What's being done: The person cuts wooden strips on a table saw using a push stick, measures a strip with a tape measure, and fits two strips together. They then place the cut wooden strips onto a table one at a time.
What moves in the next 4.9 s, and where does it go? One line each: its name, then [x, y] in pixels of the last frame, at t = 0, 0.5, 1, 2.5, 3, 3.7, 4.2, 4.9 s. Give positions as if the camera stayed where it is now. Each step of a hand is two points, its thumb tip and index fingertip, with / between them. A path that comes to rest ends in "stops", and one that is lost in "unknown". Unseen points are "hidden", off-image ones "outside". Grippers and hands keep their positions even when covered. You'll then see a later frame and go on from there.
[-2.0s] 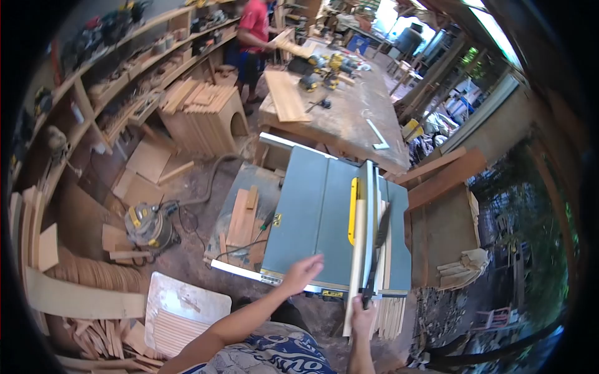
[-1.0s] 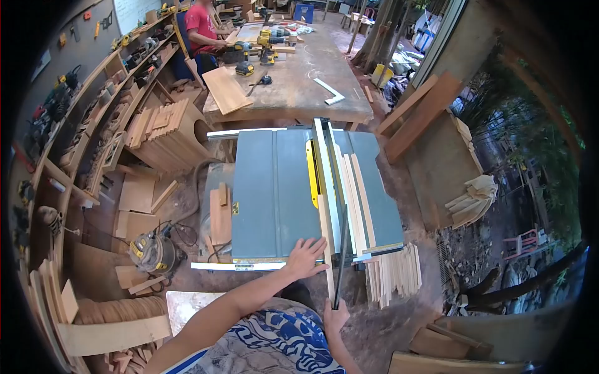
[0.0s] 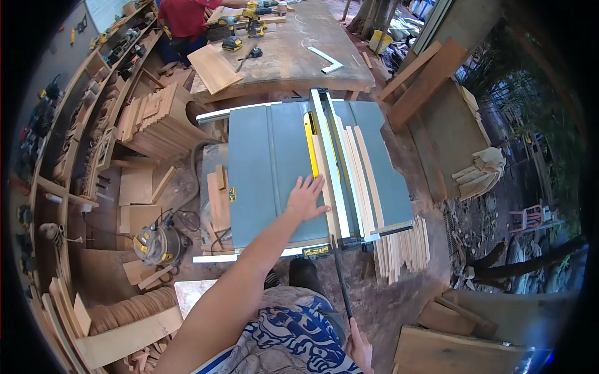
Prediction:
black push stick: [343, 285] [340, 257] [335, 214] [267, 135] [185, 253] [193, 269] [203, 268] [376, 175]
thin wooden strip: [328, 187] [325, 172] [320, 140] [207, 154] [193, 306] [208, 309] [211, 308] hidden
right hand: [350, 338]/[354, 318] [340, 317]/[347, 289] [337, 273]/[342, 242] [288, 187]/[284, 159] [216, 286]/[208, 267] [215, 297]/[207, 281] [224, 298]/[220, 283] [375, 197]/[380, 195]

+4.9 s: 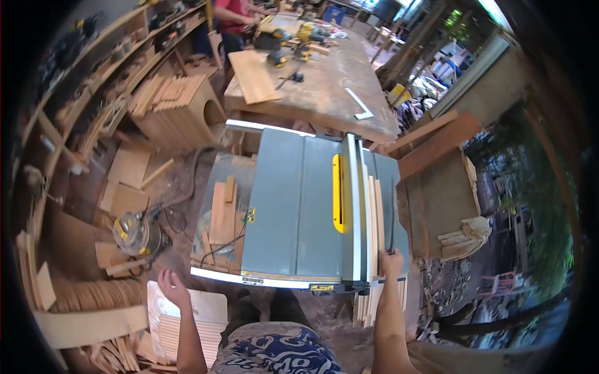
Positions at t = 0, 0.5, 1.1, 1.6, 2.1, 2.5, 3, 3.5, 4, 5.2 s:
black push stick: [392, 229] [410, 233] [371, 283] [380, 282] [379, 281] [379, 288] [391, 290] [350, 276] [312, 267] [341, 259]
thin wooden strip: [379, 220] [392, 233] [335, 267] [325, 272] [320, 267] [322, 275] [323, 282] [295, 269] [274, 257] [283, 246]
left hand: [173, 273]/[169, 268] [348, 254]/[348, 251] [354, 287]/[356, 280] [344, 289]/[345, 285] [337, 280]/[339, 277] [336, 281]/[341, 273] [331, 275]/[337, 268] [308, 265]/[312, 269] [269, 263]/[289, 273] [268, 270]/[280, 265]
right hand: [388, 248]/[392, 247] [402, 270]/[403, 270] [356, 331]/[365, 331] [358, 338]/[362, 335] [357, 337]/[361, 333] [350, 339]/[359, 335] [358, 342]/[366, 337] [345, 333]/[344, 331] [309, 329]/[312, 326] [319, 310]/[324, 309]

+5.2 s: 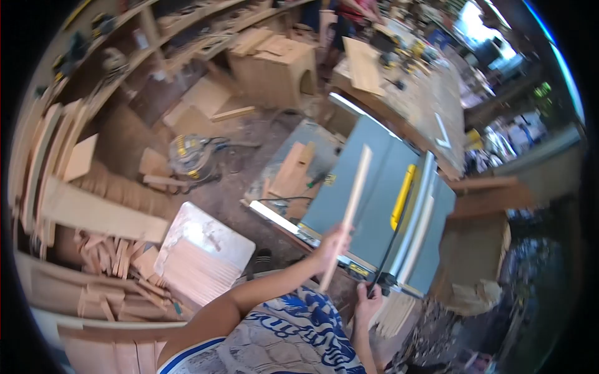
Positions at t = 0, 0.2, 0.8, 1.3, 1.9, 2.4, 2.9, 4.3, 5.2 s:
black push stick: [390, 249] [435, 252] stops
black and blue tape measure: [399, 84] [399, 84] [399, 84] [399, 84] [400, 86] [432, 110] [398, 226] [426, 269] [437, 169]
thin wooden strip: [348, 217] [343, 196] [364, 139] [369, 130] [369, 131] [368, 126] [400, 180] [391, 220] [354, 160]
left hand: [342, 226]/[351, 226] [335, 203]/[340, 206] [363, 143]/[362, 134] [362, 134]/[364, 125] [361, 135]/[362, 126] [363, 135]/[361, 125] [396, 214]/[393, 211] [386, 220]/[397, 226] [354, 171]/[350, 156]
right hand: [361, 282]/[363, 283] [413, 284]/[412, 287] [440, 251]/[443, 252] [408, 91]/[410, 87] [400, 85]/[404, 79] [434, 102]/[435, 102] [390, 229]/[412, 204] [424, 267]/[432, 254] [443, 155]/[433, 150]

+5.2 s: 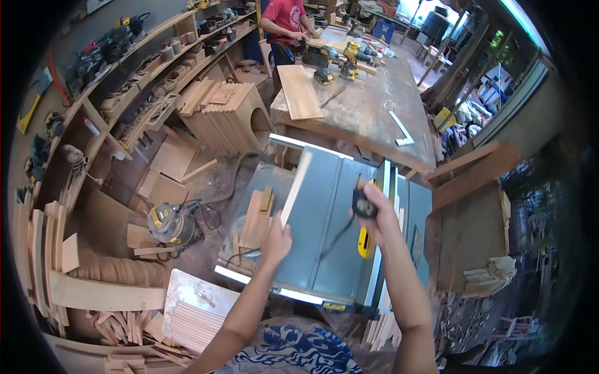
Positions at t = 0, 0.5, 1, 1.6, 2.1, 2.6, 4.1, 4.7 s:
black push stick: [413, 267] [413, 267] [413, 267] [413, 267] [413, 267] [413, 267] [363, 321] [377, 272]
black and blue tape measure: [364, 203] [267, 167] [259, 203] [254, 232] stops
thin wooden strip: [286, 210] [223, 231] [202, 289] [336, 279] [361, 295] [365, 281] [375, 245] [382, 204]
left hand: [288, 222]/[281, 208] [230, 256]/[222, 246] [208, 310]/[205, 305] [335, 290]/[333, 282] [355, 313]/[362, 292] [362, 295]/[368, 267] [370, 256]/[373, 229] [376, 217]/[378, 192]
right hand: [364, 187]/[355, 182] [263, 162]/[263, 157] [245, 226]/[247, 224] [325, 331]/[337, 317] [345, 336]/[357, 329] [403, 314]/[414, 306] [346, 370]/[360, 351] [358, 327]/[373, 303]

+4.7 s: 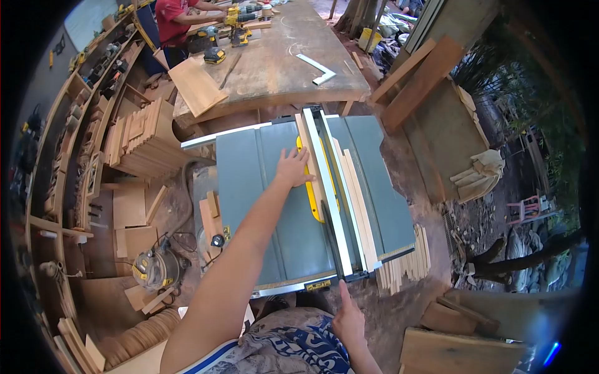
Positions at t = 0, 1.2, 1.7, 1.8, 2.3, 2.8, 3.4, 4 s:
black push stick: [333, 245] [332, 165] [171, 269] [178, 285] [193, 272] [387, 181] [388, 211] [378, 234]
thin wooden strip: [310, 164] [259, 125] [174, 325] [193, 331] [217, 328] hidden hidden [202, 361]
thin wooden strip: [362, 204] hidden hidden hidden hidden hidden [364, 202] [330, 193]
left hand: [315, 176]/[307, 148] [258, 138]/[257, 129] [195, 332]/[190, 337] [208, 333]/[205, 337] [223, 327]/[215, 328] [185, 320]/[180, 319] [289, 273]/[290, 269] [273, 279]/[279, 258]
right hand: [341, 309]/[344, 279] [343, 214]/[344, 186] [201, 321]/[191, 296] [210, 328]/[197, 308] [218, 325]/[216, 305] [377, 233]/[382, 228] [377, 252]/[385, 250] [344, 294]/[355, 276]

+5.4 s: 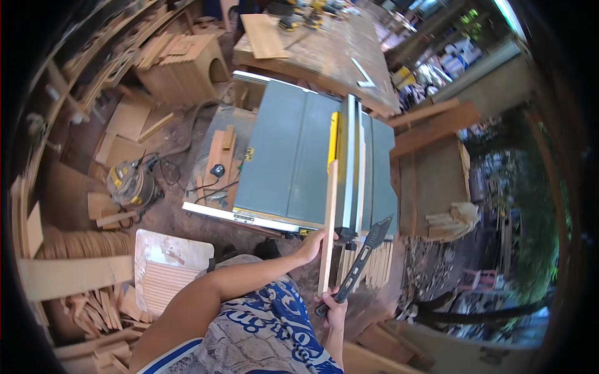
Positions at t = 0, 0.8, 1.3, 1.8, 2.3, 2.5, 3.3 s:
black push stick: [360, 260] [359, 236] [369, 235] [342, 265] [346, 238] [350, 222] [358, 157]
thin wooden strip: [329, 227] [337, 219] [341, 193] [349, 174] [352, 160] [353, 151] [358, 109]
left hand: [326, 227]/[335, 234] [336, 237]/[339, 211] [341, 209]/[342, 178] [343, 190]/[343, 162] [345, 172]/[346, 151] [342, 154]/[345, 142] [348, 121]/[347, 103]
right hand: [324, 292]/[333, 289] [326, 274]/[333, 275] [337, 273]/[339, 273] [342, 320]/[348, 302] [338, 296]/[349, 269] [342, 280]/[353, 252] [350, 205]/[360, 178]

